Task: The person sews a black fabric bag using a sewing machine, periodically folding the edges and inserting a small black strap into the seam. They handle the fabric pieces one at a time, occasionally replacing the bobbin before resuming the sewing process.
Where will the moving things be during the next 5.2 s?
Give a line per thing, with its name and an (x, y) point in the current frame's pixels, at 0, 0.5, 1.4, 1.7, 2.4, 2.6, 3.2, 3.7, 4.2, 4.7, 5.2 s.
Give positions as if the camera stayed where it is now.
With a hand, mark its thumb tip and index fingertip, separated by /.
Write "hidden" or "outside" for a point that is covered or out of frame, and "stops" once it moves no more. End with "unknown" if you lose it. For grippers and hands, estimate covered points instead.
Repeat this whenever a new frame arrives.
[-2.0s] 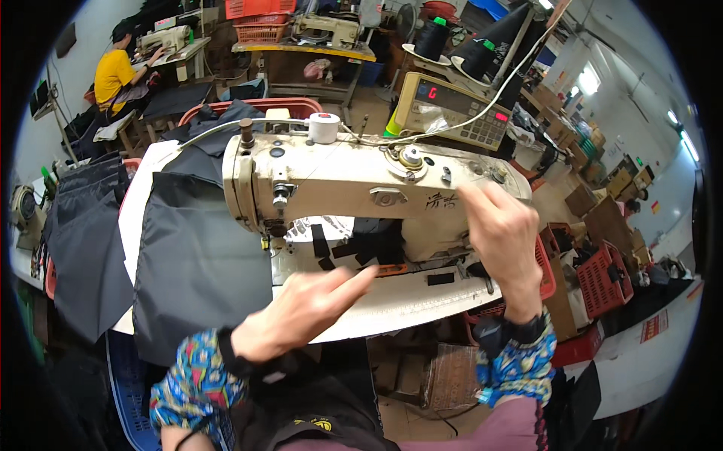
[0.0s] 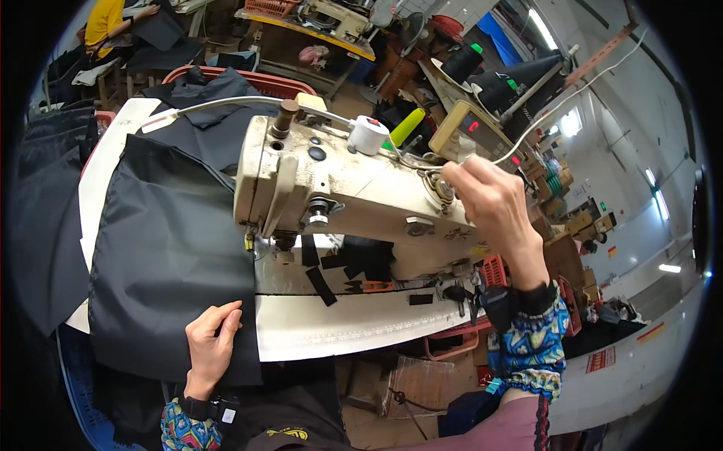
orange thread snips: (371, 286) (371, 286) (371, 286) (371, 286) hidden hidden hidden (461, 216) (366, 305) (384, 290) (384, 290)
bobbin wound with black thread: hidden hidden hidden (258, 332) (425, 263) (421, 262) (409, 270) (422, 259) (308, 322) (294, 347) (283, 368)
left hand: (237, 313)/(237, 304) (239, 312)/(239, 304) (233, 308)/(237, 303) (261, 296)/(280, 298) (432, 237)/(440, 238) (430, 238)/(435, 240) (424, 250)/(427, 251) (436, 234)/(438, 234) (305, 303)/(313, 302) (263, 348)/(269, 338) (243, 337)/(262, 337)
right hand: (465, 191)/(458, 179) (476, 200)/(468, 191) (466, 199)/(458, 195) (470, 198)/(470, 192) (475, 198)/(466, 163) (469, 187)/(461, 161) (372, 294)/(370, 279) (461, 234)/(478, 208) (376, 315)/(374, 299) (273, 366)/(273, 350) (287, 365)/(276, 356)

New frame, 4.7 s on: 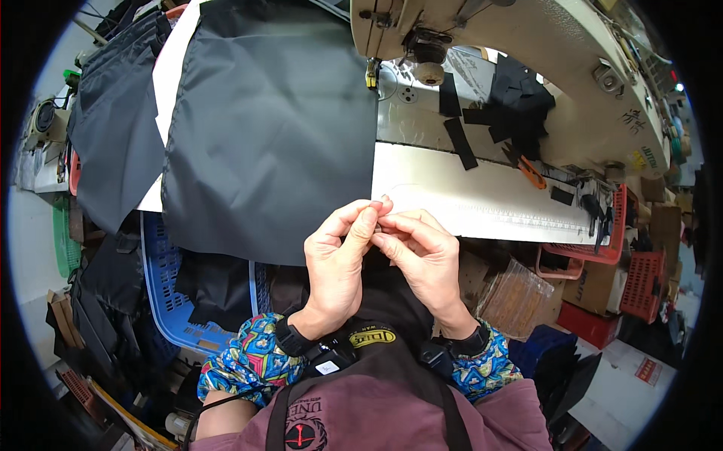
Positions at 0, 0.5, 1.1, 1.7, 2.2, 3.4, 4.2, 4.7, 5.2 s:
bobbin wound with black thread: (410, 216) (389, 243) (379, 228) (373, 210) hidden hidden hidden hidden hidden
metal bobbin case: hidden (338, 243) (356, 211) (370, 210) (355, 214) (351, 284) hidden hidden hidden
left hand: (369, 213)/(379, 202) (344, 197)/(370, 199) (343, 192)/(369, 172) (368, 213)/(368, 187) (349, 203)/(357, 198) (346, 274)/(352, 281) (318, 222)/(311, 210) (315, 220)/(309, 211) (307, 237)/(301, 230)
right hand: (377, 239)/(382, 218) (395, 240)/(384, 226) (389, 234)/(384, 212) (382, 219)/(377, 200) (384, 220)/(380, 215) (423, 258)/(421, 269) (427, 210)/(432, 199) stops

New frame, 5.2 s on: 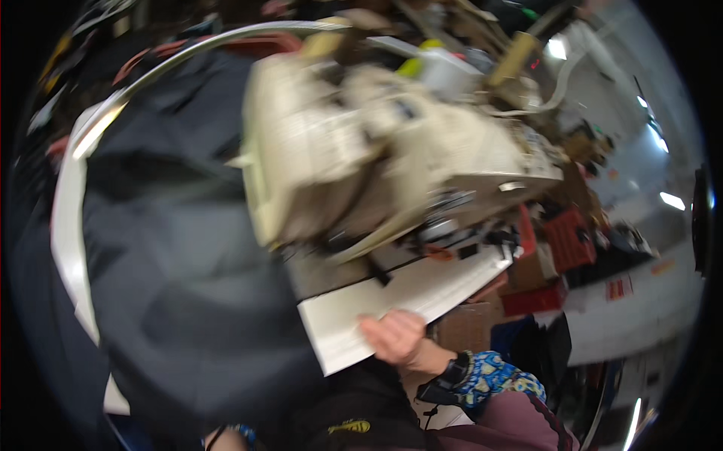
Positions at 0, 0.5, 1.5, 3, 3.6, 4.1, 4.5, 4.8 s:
black fabric bag: (190, 282) (194, 295) (216, 322) (199, 328) (202, 329) stops
left hand: (250, 364)/(241, 359) (309, 440)/(305, 426) (258, 262)/(251, 230) (268, 267)/(267, 247) (266, 276)/(263, 267) (257, 303)/(265, 299) (270, 305)/(267, 296) (263, 278)/(253, 268)
right hand: (364, 326)/(363, 319) (302, 340)/(278, 313) (317, 337)/(306, 323) (318, 234)/(313, 215) (329, 277)/(304, 259) (316, 281)/(291, 265) (317, 286)/(291, 268) (320, 281)/(295, 266)

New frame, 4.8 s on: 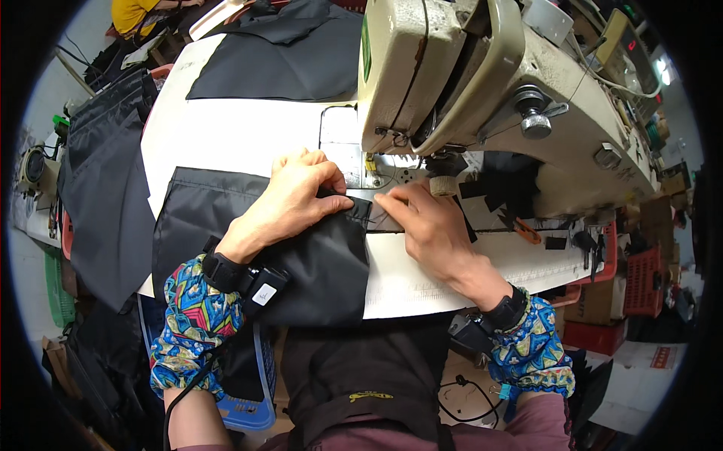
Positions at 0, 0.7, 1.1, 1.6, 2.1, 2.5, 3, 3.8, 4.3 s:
black fabric bag: (271, 248) (290, 236) (288, 227) (272, 225) (272, 224) (271, 244) (288, 322) (267, 289) (271, 250)
left hand: (345, 206)/(337, 194) (355, 165)/(345, 162) (352, 154)/(345, 148) (348, 220)/(367, 193) (344, 225)/(364, 194) (340, 382)/(353, 342) (323, 416)/(342, 412) (366, 271)/(372, 242) (363, 235)/(370, 209)
right hand: (400, 223)/(379, 201) (413, 214)/(377, 187) (409, 210)/(374, 185) (404, 247)/(381, 222) (392, 293)/(377, 270) (351, 353)/(342, 337) (353, 388)/(368, 399) (375, 400)/(366, 398) (377, 377)/(367, 371)

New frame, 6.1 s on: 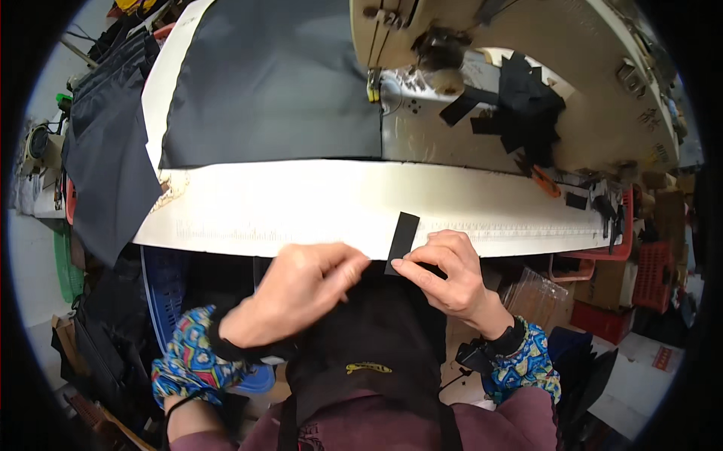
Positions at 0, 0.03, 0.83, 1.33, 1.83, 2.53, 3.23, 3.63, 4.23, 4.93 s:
black fabric bag: (271, 79) (271, 79) (271, 79) (270, 69) (267, 70) (266, 63) (255, 43) (282, 21) (295, 1) (295, 1)
black fabric bag: (111, 169) (111, 169) (111, 169) (111, 169) (111, 169) (111, 169) (111, 169) (111, 169) (111, 178) (240, 171)
small black strap: (401, 242) (396, 249) (373, 258) (379, 169) (365, 134) (374, 121) hidden hidden hidden hidden
left hand: (359, 254)/(364, 243) (367, 280)/(369, 274) (361, 270)/(363, 262) (350, 180)/(363, 164) (333, 140)/(342, 112) (348, 134)/(364, 118) (351, 100)/(364, 87) (354, 105)/(378, 90) (162, 165)/(149, 147) (126, 150)/(117, 152)
right hand: (415, 279)/(401, 263) (412, 283)/(397, 268) (384, 265)/(390, 256) (383, 131)/(386, 128) (406, 164)/(383, 141) (593, 192)/(594, 167) (595, 205)/(598, 185) (576, 215)/(582, 191) (557, 219)/(555, 196) (357, 266)/(322, 250)

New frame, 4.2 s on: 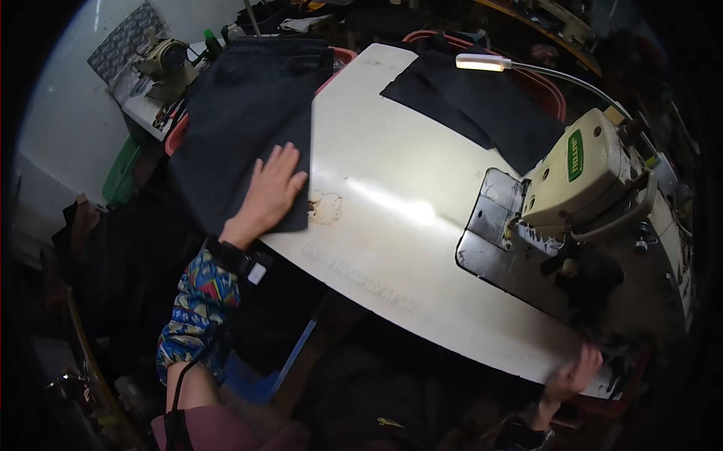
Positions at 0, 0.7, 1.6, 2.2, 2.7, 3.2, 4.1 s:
black fabric bag: (239, 152) (373, 229) (362, 242) (376, 253) (374, 243) stops
left hand: (300, 178)/(292, 154) (266, 139)/(252, 133) (280, 135)/(273, 142) (494, 173)/(500, 155) (477, 149)/(478, 143) (488, 161)/(489, 151) (485, 155)/(486, 139)
right hand: (578, 361)/(584, 342) (429, 344)/(413, 322) (424, 336)/(407, 317) (419, 340)/(404, 321) (573, 327)/(581, 308) (580, 287)/(582, 268) (564, 292)/(563, 271)

